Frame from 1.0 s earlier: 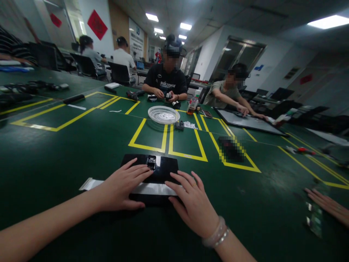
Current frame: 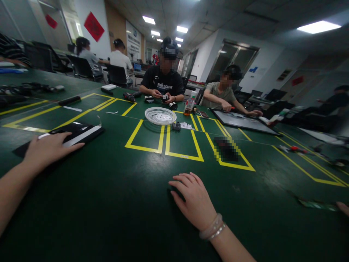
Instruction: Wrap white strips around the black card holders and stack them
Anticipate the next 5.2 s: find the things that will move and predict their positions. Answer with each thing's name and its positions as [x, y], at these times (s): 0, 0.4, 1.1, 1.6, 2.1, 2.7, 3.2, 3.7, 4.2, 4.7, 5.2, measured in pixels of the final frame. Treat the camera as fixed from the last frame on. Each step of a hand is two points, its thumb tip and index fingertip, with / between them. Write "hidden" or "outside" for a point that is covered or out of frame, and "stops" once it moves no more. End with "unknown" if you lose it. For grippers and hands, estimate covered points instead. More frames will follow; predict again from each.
glossy black card holder: [61, 140] [61, 141] [61, 141] [61, 141] [61, 141] [62, 139] [93, 142] [149, 180] [144, 175] [146, 172] [141, 171]
white flat strip: [65, 145] [69, 146] [70, 150] [115, 162] [135, 185] [181, 141] [198, 152] [198, 155] [140, 171] [136, 182] [133, 179]
left hand: [84, 142]/[69, 134] [87, 143]/[74, 136] [85, 145]/[73, 136] [116, 164]/[123, 148] [128, 187]/[142, 171] [84, 144]/[67, 135] [103, 150]/[98, 136] [139, 203]/[152, 174] [139, 201]/[152, 188] [141, 200]/[151, 181] [138, 192]/[148, 165]
right hand: [174, 191]/[168, 184] [174, 191]/[168, 185] [173, 192]/[167, 185] [169, 197]/[165, 191] [166, 205]/[162, 193] [196, 165]/[195, 165] [199, 167]/[194, 165] [199, 165]/[199, 159] [179, 191]/[162, 183] [167, 195]/[159, 186] [178, 184]/[172, 169]

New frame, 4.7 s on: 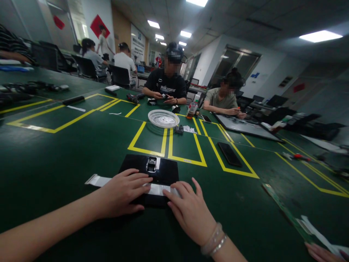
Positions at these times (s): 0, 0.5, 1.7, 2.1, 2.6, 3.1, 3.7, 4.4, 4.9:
glossy black card holder: [151, 178] [146, 177] [63, 143] [63, 143] [63, 143] [64, 142] [150, 186] stops
white flat strip: [139, 187] [136, 184] [72, 147] [131, 174] [153, 178] [185, 147] [209, 165] [143, 189] [136, 194]
left hand: [143, 206]/[154, 187] [141, 198]/[151, 170] [82, 145]/[74, 141] [128, 177]/[136, 167] [123, 168]/[127, 155] [83, 148]/[70, 134] [138, 209]/[151, 179] [139, 213]/[153, 205] [138, 215]/[154, 182]
right hand: [171, 202]/[162, 192] [182, 191]/[176, 175] [183, 192]/[179, 181] [174, 202]/[173, 196] [179, 196]/[178, 189] [205, 169]/[203, 168] [207, 170]/[207, 165] [176, 200]/[161, 192] [171, 205]/[161, 195]

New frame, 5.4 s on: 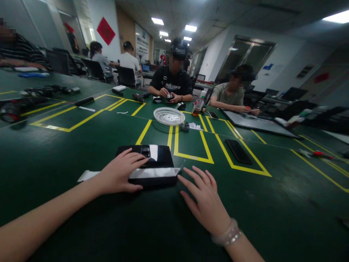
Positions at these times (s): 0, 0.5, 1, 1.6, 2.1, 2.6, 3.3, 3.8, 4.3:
glossy black card holder: [144, 166] [74, 138] [70, 140] [70, 140] [70, 140] [70, 138] [154, 174] [157, 180] [156, 179]
white flat strip: [134, 174] [76, 142] [77, 143] [116, 153] [151, 186] [202, 146] [208, 154] [188, 144] [147, 187]
left hand: [142, 185]/[148, 161] [94, 141]/[82, 133] [91, 142]/[81, 137] [123, 155]/[127, 145] [138, 183]/[148, 169] [88, 143]/[79, 139] [143, 197]/[155, 167] [146, 206]/[160, 188] [146, 206]/[156, 186]
right hand: [186, 191]/[178, 176] [183, 194]/[181, 177] [183, 195]/[180, 178] [183, 196]/[176, 179] [178, 202]/[173, 188] [210, 166]/[208, 166] [214, 166]/[209, 163] [192, 184]/[185, 172] [177, 201]/[169, 192]

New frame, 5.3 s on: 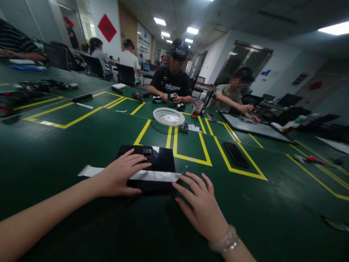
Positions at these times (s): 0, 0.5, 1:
glossy black card holder: [145, 168] [72, 134] [67, 135]
white flat strip: [134, 175] [72, 138] hidden
left hand: [139, 189]/[151, 165] [92, 136]/[81, 128] unknown

